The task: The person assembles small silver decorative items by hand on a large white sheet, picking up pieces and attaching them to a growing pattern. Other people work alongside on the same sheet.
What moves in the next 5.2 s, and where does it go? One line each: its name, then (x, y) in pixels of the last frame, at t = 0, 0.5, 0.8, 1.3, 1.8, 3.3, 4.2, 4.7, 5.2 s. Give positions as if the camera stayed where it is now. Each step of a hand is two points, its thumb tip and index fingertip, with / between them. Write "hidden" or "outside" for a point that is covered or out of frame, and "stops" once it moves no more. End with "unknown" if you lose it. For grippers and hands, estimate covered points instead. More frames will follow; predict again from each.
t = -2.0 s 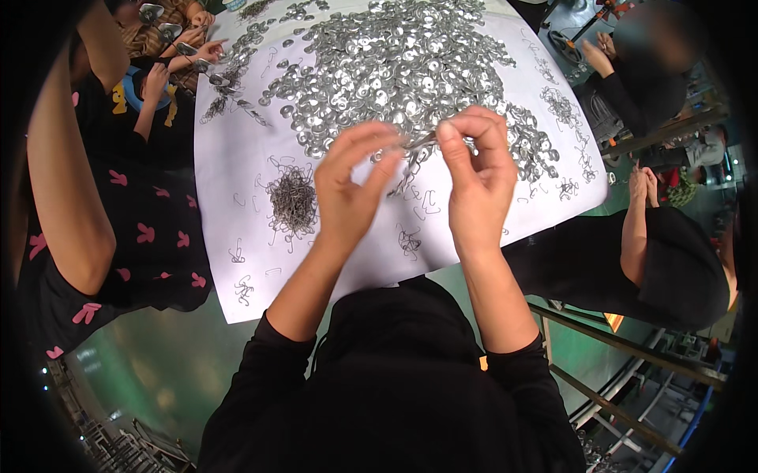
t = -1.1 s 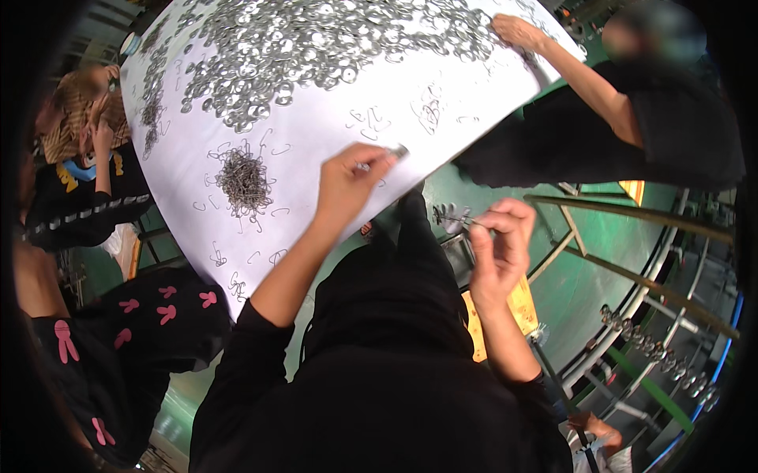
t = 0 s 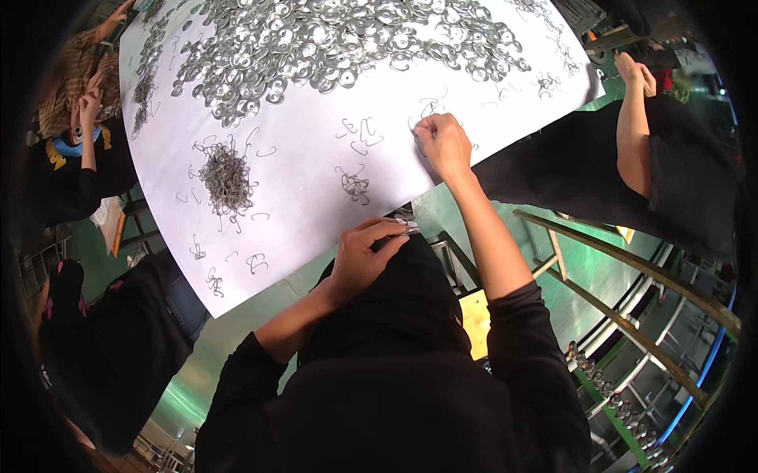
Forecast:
chain of silver discs and hooks: (407, 226) (383, 239) (381, 243) (382, 246) (382, 240) (392, 234) (379, 241) (381, 233) (383, 236)
wire hook: hidden (419, 139) (399, 145) (395, 239) hidden hidden hidden hidden hidden
left hand: (403, 238)/(404, 226) (384, 253)/(384, 242) (378, 255)/(379, 245) (377, 251)/(376, 244) (355, 184)/(357, 179) (381, 240)/(389, 225) (376, 248)/(384, 232) (374, 238)/(378, 215) (378, 244)/(380, 215)
right hand: (421, 129)/(426, 129) (421, 142)/(427, 142) (399, 144)/(400, 148) (399, 240)/(399, 241) (397, 249)/(400, 247) (406, 234)/(410, 231) (407, 120)/(416, 120) (405, 171)/(409, 178) (391, 228)/(395, 234)

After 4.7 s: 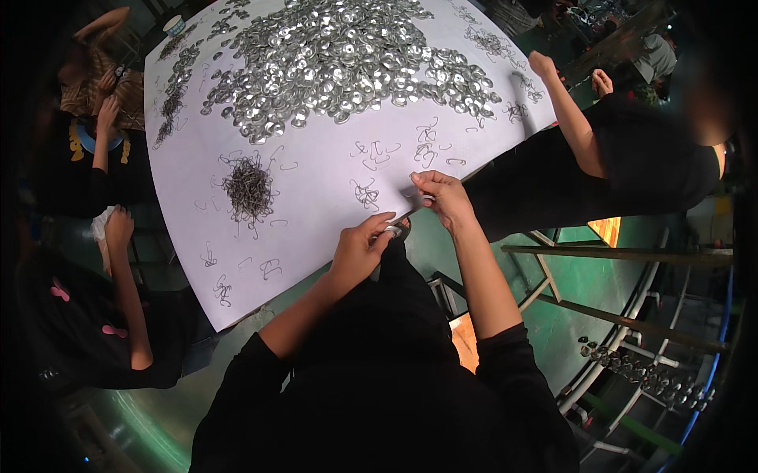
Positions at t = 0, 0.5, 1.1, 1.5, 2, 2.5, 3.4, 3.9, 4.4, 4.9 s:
chain of silver discs and hooks: (394, 229) (397, 229) (413, 227) (409, 227) (398, 231) (402, 231) (409, 224) (406, 239) stops
silver disc: hidden hidden hidden (337, 128) (337, 143) (400, 219) hidden hidden hidden hidden
wire hook: hidden hidden hidden hidden hidden hidden hidden hidden (418, 202) (413, 229)
left hand: (388, 234)/(391, 213) (393, 236)/(394, 209) (342, 138)/(341, 125) (335, 133)/(333, 131) (337, 149)/(338, 143) (395, 223)/(397, 222) (405, 234)/(405, 226) (405, 247)/(406, 239) (400, 247)/(403, 238) (399, 244)/(405, 231)
right hand: (412, 176)/(415, 183) (404, 220)/(407, 228) (423, 236)/(430, 238) (415, 237)/(420, 236) (403, 236)/(409, 235) (403, 235)/(411, 234) (430, 154)/(428, 153) (409, 156)/(412, 156) (421, 204)/(419, 206) (414, 236)/(415, 237)

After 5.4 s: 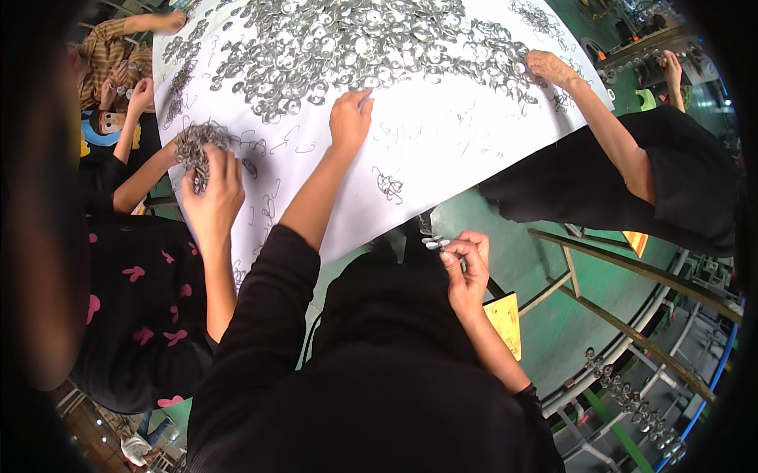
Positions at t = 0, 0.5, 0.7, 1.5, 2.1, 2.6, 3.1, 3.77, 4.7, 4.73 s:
chain of silver discs and hooks: (432, 242) (430, 236) (427, 233) (426, 226) (427, 228) (419, 227) (419, 232) (422, 231) (417, 225) (415, 225)
silver disc: hidden hidden (380, 120) (428, 216) hidden hidden hidden hidden hidden hidden
wire hook: hidden hidden hidden hidden (486, 151) (469, 139) (428, 227) hidden hidden hidden
left hand: (371, 103)/(368, 94) (363, 89)/(358, 77) (386, 122)/(380, 118) (422, 225)/(428, 218) (420, 239)/(426, 226) (410, 238)/(417, 226) (410, 239)/(411, 230) (400, 191)/(403, 183) (359, 126)/(359, 117) (366, 137)/(364, 129)
right hand: (441, 252)/(446, 251) (438, 248)/(441, 244) (434, 242)/(438, 240) (424, 234)/(429, 231) (493, 152)/(494, 149) (472, 137)/(471, 139) (430, 235)/(430, 236) (433, 239)/(438, 236) (420, 235)/(424, 231) (417, 235)/(422, 232)

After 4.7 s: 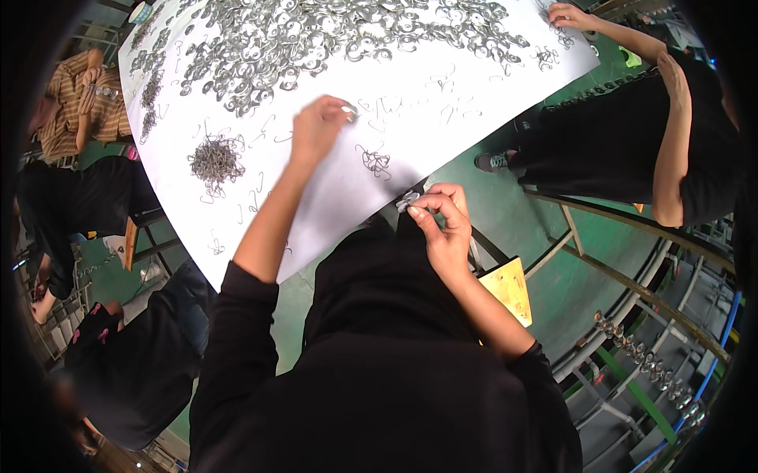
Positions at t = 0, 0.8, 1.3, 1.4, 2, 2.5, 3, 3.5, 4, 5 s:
chain of silver discs and hooks: (407, 200) (400, 211) (390, 229) (388, 232) (385, 249) (379, 244) (391, 237) (396, 240) (393, 242) (393, 248)
silver disc: (349, 114) (400, 209) hidden hidden hidden hidden hidden hidden hidden hidden
bunch of loose wire hooks: (405, 103) (405, 103) (384, 119) (380, 123) (353, 145) (377, 127) (397, 113) (376, 153) (373, 153) hidden
left hand: (346, 116)/(344, 107) (393, 216)/(389, 211) (385, 238)/(380, 231) (387, 242)/(382, 235) (385, 258)/(379, 251) (380, 263)/(375, 257) (387, 258)/(383, 251) (396, 257)/(391, 248) stops
right hand: (411, 210)/(415, 206) (416, 219)/(425, 212) (452, 113)/(463, 116) (454, 112)/(465, 115) (345, 150)/(345, 133) (429, 91)/(445, 66) (471, 92)/(482, 75) (367, 137)/(360, 108) (356, 153)/(343, 128) (300, 139)/(302, 135)

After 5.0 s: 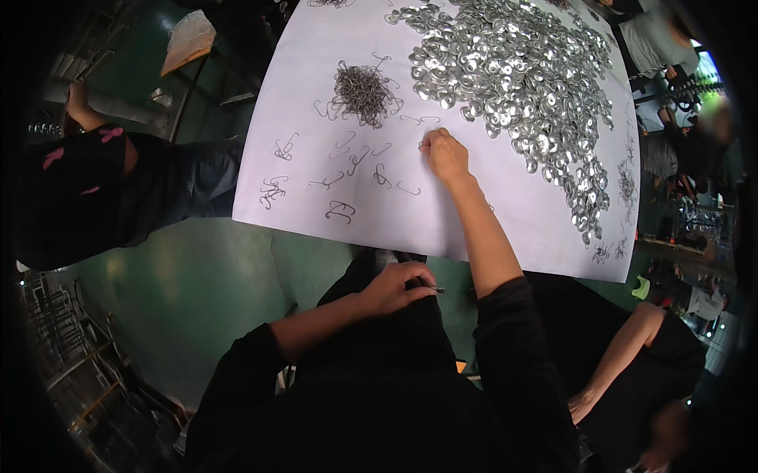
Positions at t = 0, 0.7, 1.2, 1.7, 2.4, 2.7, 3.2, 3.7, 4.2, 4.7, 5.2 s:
chain of silver discs and hooks: (435, 289) (439, 267) (457, 271) (464, 270) (430, 269) (432, 266) (417, 265) (412, 261) (426, 264) (442, 270) (436, 265)
left hand: (431, 293)/(429, 285) (432, 269)/(435, 263) (463, 221)/(464, 217) (487, 114)/(485, 106) (444, 259)/(454, 255) (421, 265)/(441, 255) (408, 273)/(418, 267) (407, 267)/(418, 253) (419, 267)/(434, 243) (451, 130)/(459, 118) (444, 169)/(441, 162)
right hand: (426, 147)/(431, 146) (460, 271)/(456, 272) (463, 282)/(466, 281) (461, 286)/(466, 285) (438, 272)/(443, 270) (428, 272)/(435, 270) (376, 167)/(386, 168) (435, 218)/(433, 220) (436, 261)/(436, 263) (445, 280)/(449, 279) (436, 278)/(440, 277)

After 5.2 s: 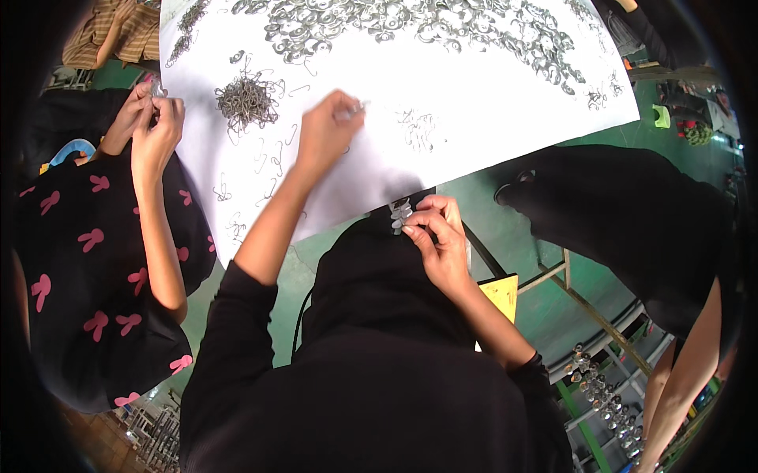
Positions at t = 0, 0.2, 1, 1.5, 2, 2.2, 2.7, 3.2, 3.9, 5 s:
chain of silver discs and hooks: (400, 215) (395, 213) (371, 219) (368, 224) (422, 232) (464, 243) (632, 374) (612, 411) (594, 440) hidden
silver disc: (356, 109) (381, 184) hidden hidden hidden hidden hidden hidden hidden hidden
wire hook: (338, 152) (338, 152) (338, 152) (349, 145) (433, 225) hidden hidden hidden hidden hidden
left hand: (362, 114)/(356, 109) (377, 192)/(381, 178) (362, 230)/(370, 210) (360, 231)/(365, 211) (412, 237)/(420, 221) (455, 247)/(467, 232) (599, 311)/(629, 307) (597, 268)/(616, 263) (588, 246)/(593, 247) (574, 238)/(576, 239)
right hand: (408, 228)/(411, 225) (401, 222)/(403, 219) (380, 198)/(385, 193) (360, 149)/(363, 146) (437, 233)/(432, 234) (474, 241)/(474, 237) (643, 376)/(643, 371) (644, 465)/(647, 461) outside outside

